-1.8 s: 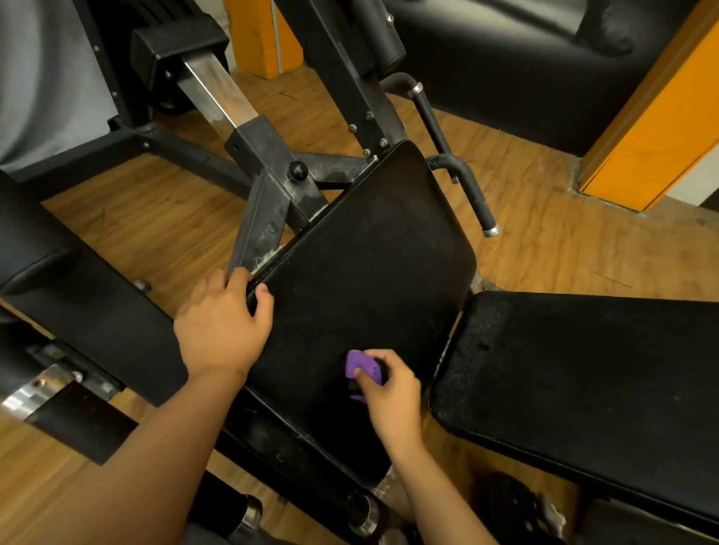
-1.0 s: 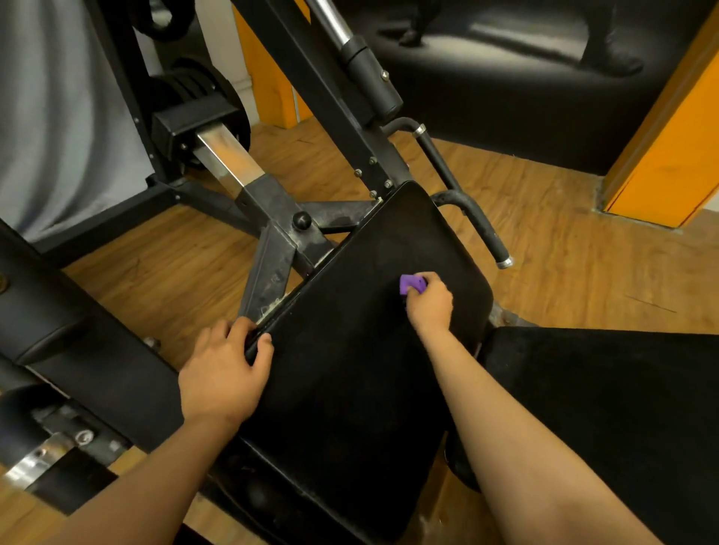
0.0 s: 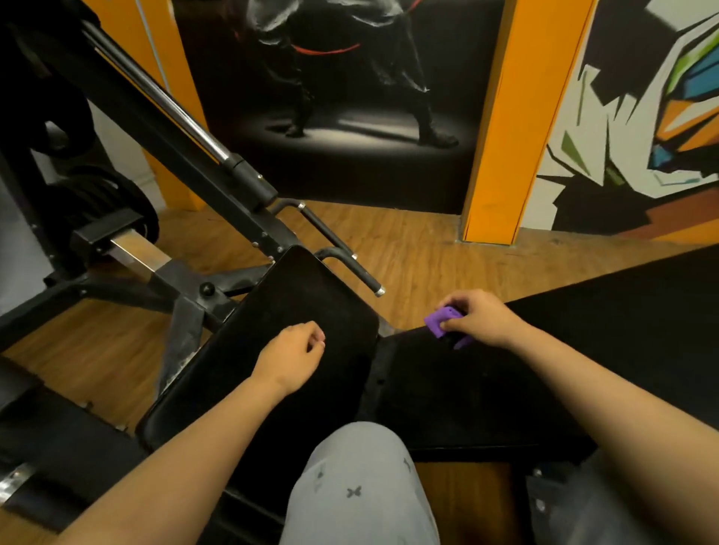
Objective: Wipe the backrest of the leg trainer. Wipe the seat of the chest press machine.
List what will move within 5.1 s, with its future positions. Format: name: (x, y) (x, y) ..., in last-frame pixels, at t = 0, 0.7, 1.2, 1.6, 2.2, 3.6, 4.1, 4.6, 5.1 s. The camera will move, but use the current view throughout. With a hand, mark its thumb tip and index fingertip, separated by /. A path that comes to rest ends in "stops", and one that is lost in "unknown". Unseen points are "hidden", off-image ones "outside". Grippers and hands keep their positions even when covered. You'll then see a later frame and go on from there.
purple and black cleaning cloth: (446, 324) (594, 374) outside outside hidden hidden hidden hidden hidden
left hand: (321, 341)/(324, 340) (521, 358)/(533, 352) outside outside unknown
right hand: (442, 329)/(437, 317) (583, 373)/(581, 350) outside outside unknown

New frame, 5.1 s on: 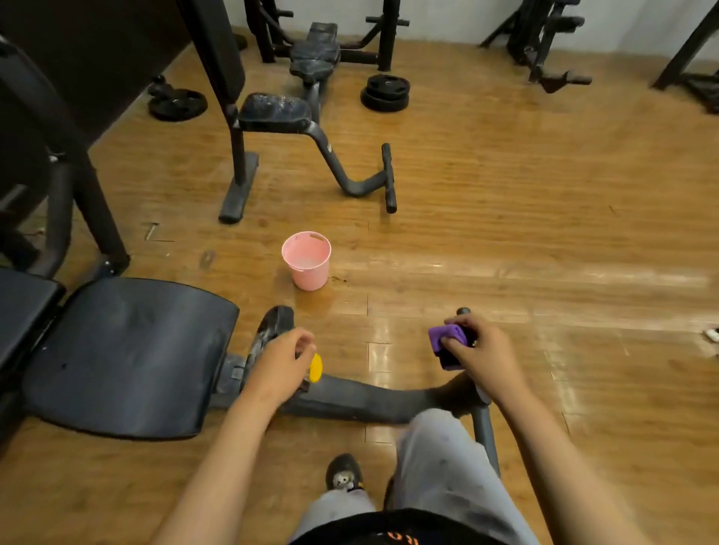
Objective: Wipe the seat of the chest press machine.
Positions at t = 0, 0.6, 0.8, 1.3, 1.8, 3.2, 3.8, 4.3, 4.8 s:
purple and black cleaning cloth: (449, 344) (350, 236) (339, 202) (316, 274) (291, 325) (290, 326) (284, 326) (284, 320) (293, 320)
left hand: (312, 344)/(315, 338) (265, 308)/(266, 302) (278, 310)/(271, 306) (293, 324)/(277, 327) (283, 346)/(272, 344) (280, 344)/(277, 343) (277, 338)/(277, 343) stops
right hand: (448, 343)/(444, 328) (350, 235)/(343, 231) (339, 202)/(331, 199) (315, 275)/(306, 276) (285, 327)/(277, 324) (285, 328)/(280, 326) (281, 324)/(274, 325) (286, 318)/(278, 319) (294, 320)/(287, 320)

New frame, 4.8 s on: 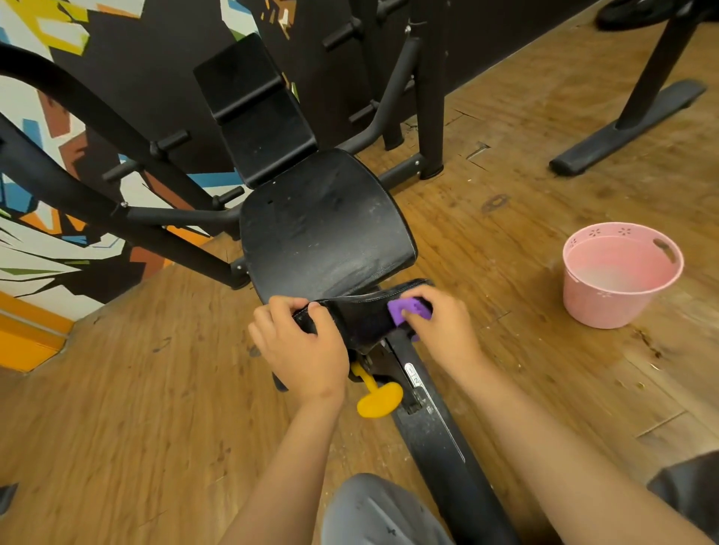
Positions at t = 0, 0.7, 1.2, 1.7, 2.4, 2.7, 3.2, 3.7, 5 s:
purple and black cleaning cloth: (410, 312) (387, 344) (383, 346) (451, 287) (445, 290) (443, 273) (450, 284) (455, 306) (279, 346)
left hand: (310, 303)/(307, 308) (309, 303)/(306, 308) (306, 306)/(306, 306) (312, 305)/(308, 306) (314, 307)/(308, 307) (312, 306)/(308, 306) (315, 308)/(309, 307) (316, 308)/(309, 309) (311, 347)/(279, 314)
right hand: (412, 314)/(400, 305) (385, 344)/(377, 328) (381, 342)/(374, 322) (456, 285)/(443, 282) (438, 290)/(438, 282) (438, 272)/(434, 260) (445, 283)/(443, 273) (453, 302)/(454, 292) (276, 329)/(282, 319)

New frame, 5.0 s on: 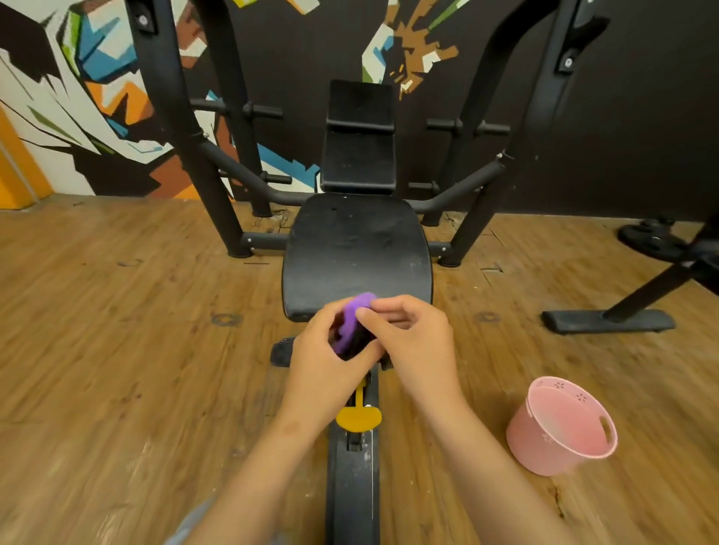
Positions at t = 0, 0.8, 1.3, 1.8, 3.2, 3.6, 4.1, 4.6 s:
purple and black cleaning cloth: (354, 324) (315, 317) (315, 342) (308, 357) (262, 369) (256, 361) (311, 364) (361, 290)
left hand: (377, 338)/(367, 301) (329, 318)/(320, 322) (325, 337)/(325, 334) (319, 353)/(315, 355) (269, 362)/(271, 363) (263, 353)/(267, 352) (319, 357)/(318, 352) (377, 301)/(368, 298)
right hand: (362, 310)/(366, 306) (379, 300)/(363, 303) (382, 302)/(364, 303) (382, 302)/(365, 303) (384, 305)/(367, 304) (385, 305)/(368, 303) (381, 310)/(368, 306) (392, 325)/(378, 310)

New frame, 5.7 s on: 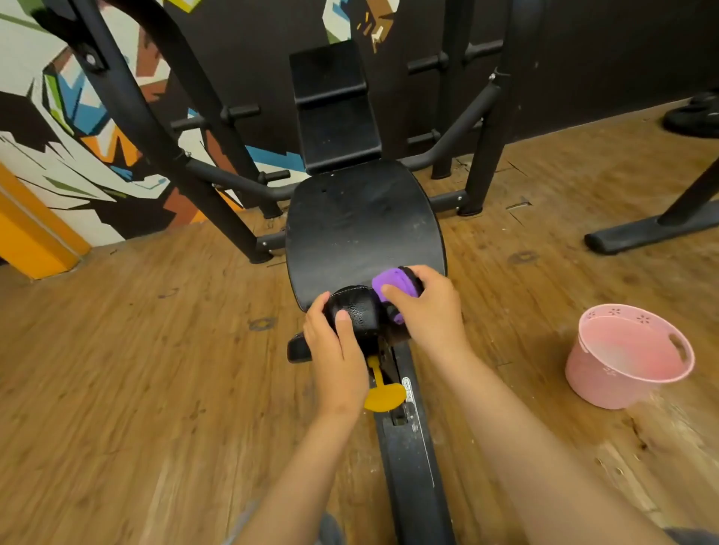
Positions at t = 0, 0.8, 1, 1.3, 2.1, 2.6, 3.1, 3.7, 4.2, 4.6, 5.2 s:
purple and black cleaning cloth: (397, 290) (396, 286) (353, 274) (342, 276) (320, 306) (282, 331) (293, 327) (326, 324) (323, 321) (313, 314) (359, 317)
left hand: (339, 310)/(334, 293) (320, 312)/(329, 304) (322, 314)/(328, 304) (318, 304)/(323, 303) (318, 301)/(330, 305) (317, 302)/(327, 301) (315, 294)/(326, 300) (321, 317)/(332, 308) (320, 316)/(332, 311) (320, 316)/(331, 310) (320, 304)/(331, 309)
right hand: (386, 283)/(394, 274) (383, 293)/(379, 274) (340, 279)/(332, 266) (331, 287)/(319, 281) (315, 304)/(301, 311) (282, 332)/(275, 334) (292, 331)/(285, 333) (321, 327)/(318, 327) (320, 324)/(316, 323) (310, 317)/(301, 317) (357, 320)/(355, 317)

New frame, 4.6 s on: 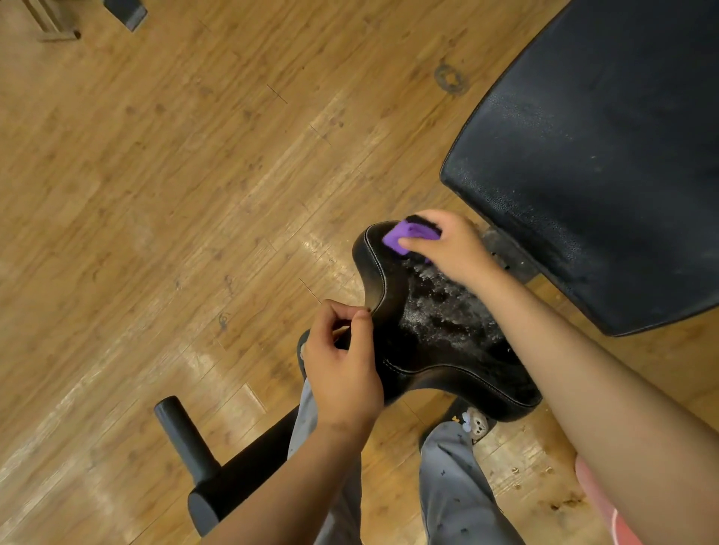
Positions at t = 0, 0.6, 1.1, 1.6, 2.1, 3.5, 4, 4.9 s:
purple and black cleaning cloth: (410, 236) (477, 252) (454, 263) (462, 283) (496, 274) (555, 363) (513, 383) (476, 307)
left hand: (361, 309)/(371, 324) (364, 311)/(370, 324) (358, 311)/(367, 325) (363, 311)/(367, 330) (362, 313)/(361, 337) (352, 308)/(355, 333) (353, 308)/(356, 337) (355, 306)/(359, 332)
right hand: (400, 242)/(401, 222) (468, 256)/(477, 244) (444, 268)/(448, 256) (453, 290)/(453, 275) (485, 279)/(497, 262) (539, 368)/(542, 351) (499, 387)/(509, 364) (470, 305)/(484, 287)

